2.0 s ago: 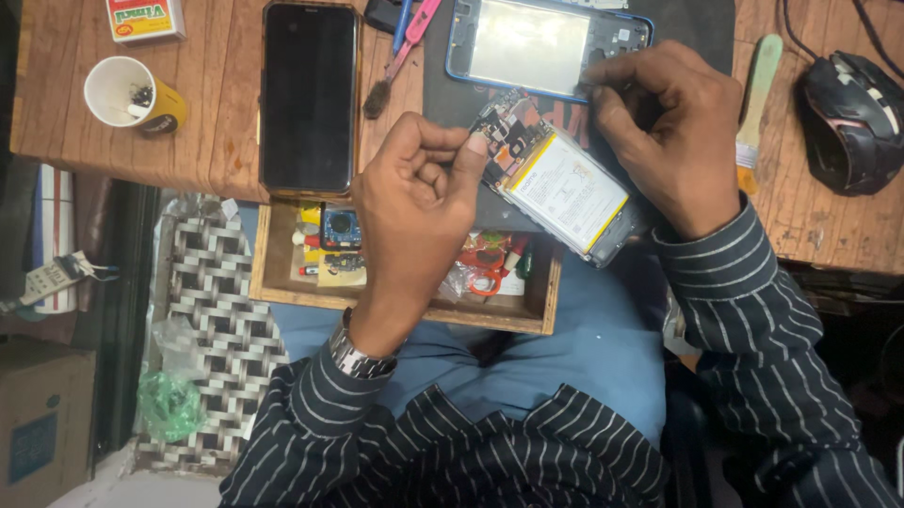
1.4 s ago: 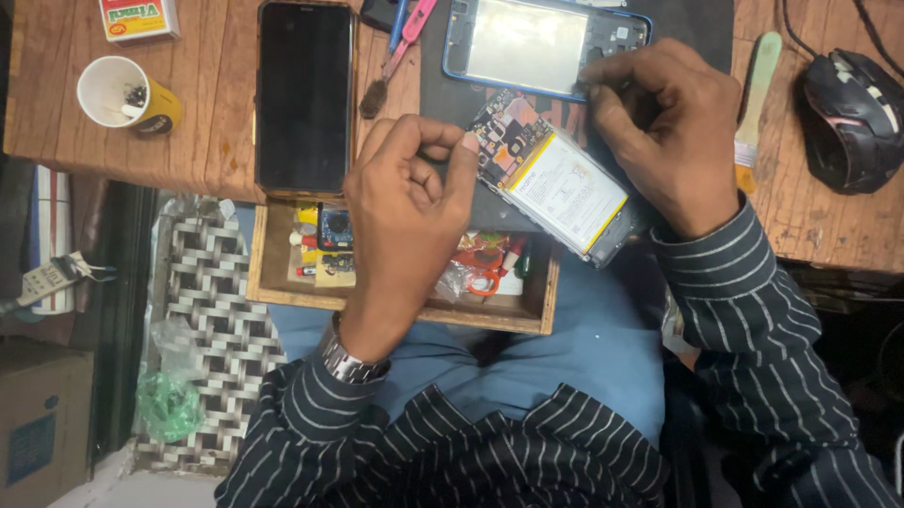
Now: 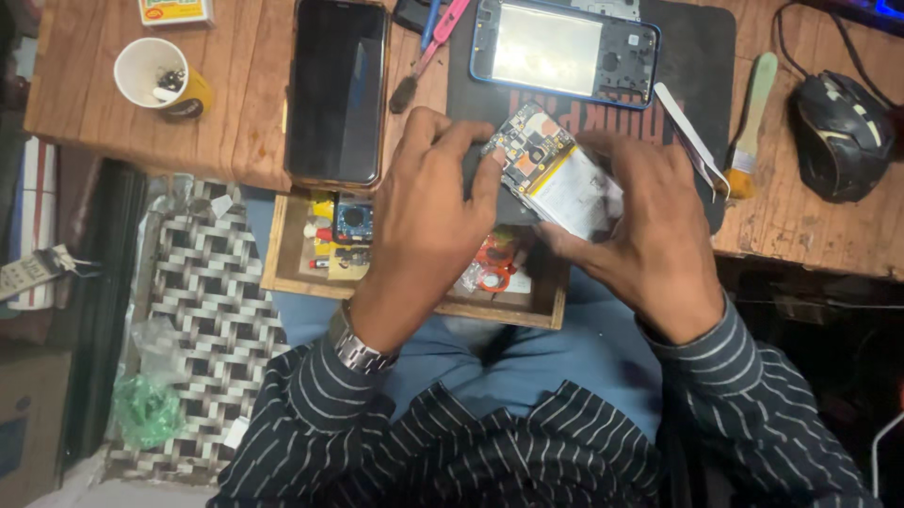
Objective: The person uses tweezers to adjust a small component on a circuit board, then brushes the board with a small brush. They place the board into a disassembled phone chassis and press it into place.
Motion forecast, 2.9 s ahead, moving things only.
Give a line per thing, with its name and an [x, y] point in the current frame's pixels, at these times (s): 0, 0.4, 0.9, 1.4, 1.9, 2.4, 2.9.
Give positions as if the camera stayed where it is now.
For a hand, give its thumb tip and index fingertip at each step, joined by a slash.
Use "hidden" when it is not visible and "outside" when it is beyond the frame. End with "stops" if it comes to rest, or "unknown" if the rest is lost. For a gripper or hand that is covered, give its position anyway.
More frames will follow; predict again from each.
phone chassis with white battery: [562, 181] [563, 200] [553, 214] [552, 205] [560, 184] [568, 148] [568, 136]
small phone circuit board: [527, 147] [537, 161] [543, 160] [544, 141] [549, 115] [559, 78] [560, 64]
left hand: [497, 155]/[483, 129] [515, 166]/[491, 142] [527, 159]/[522, 123] [528, 142]/[525, 101] [533, 114]/[529, 79] [544, 74]/[532, 22] [540, 76]/[520, 7]
right hand: [553, 233]/[591, 142] [546, 245]/[617, 189] [559, 212]/[604, 144] [564, 121]/[558, 99] [569, 95]/[561, 75] [606, 56]/[590, 22] [604, 42]/[594, 9]

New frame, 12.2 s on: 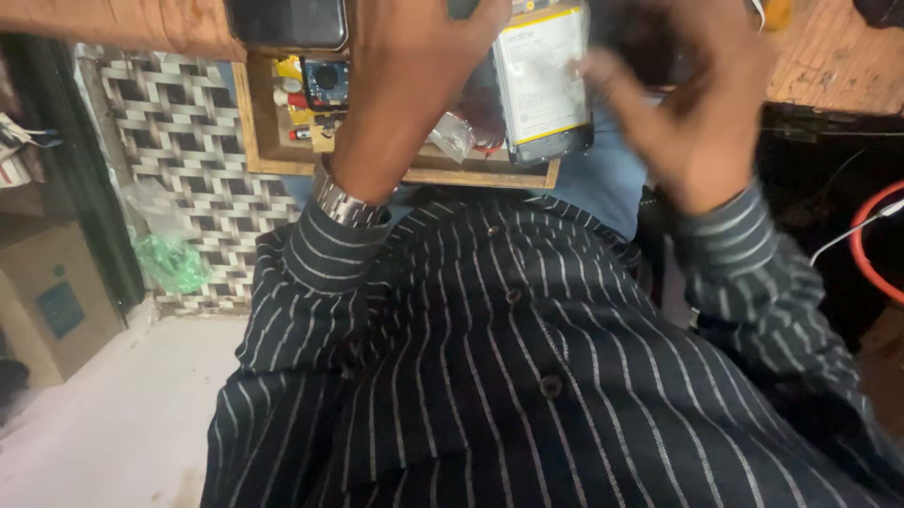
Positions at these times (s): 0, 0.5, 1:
right hand: [590, 75]/[627, 20] [533, 107]/[571, 29] [529, 98]/[556, 24]

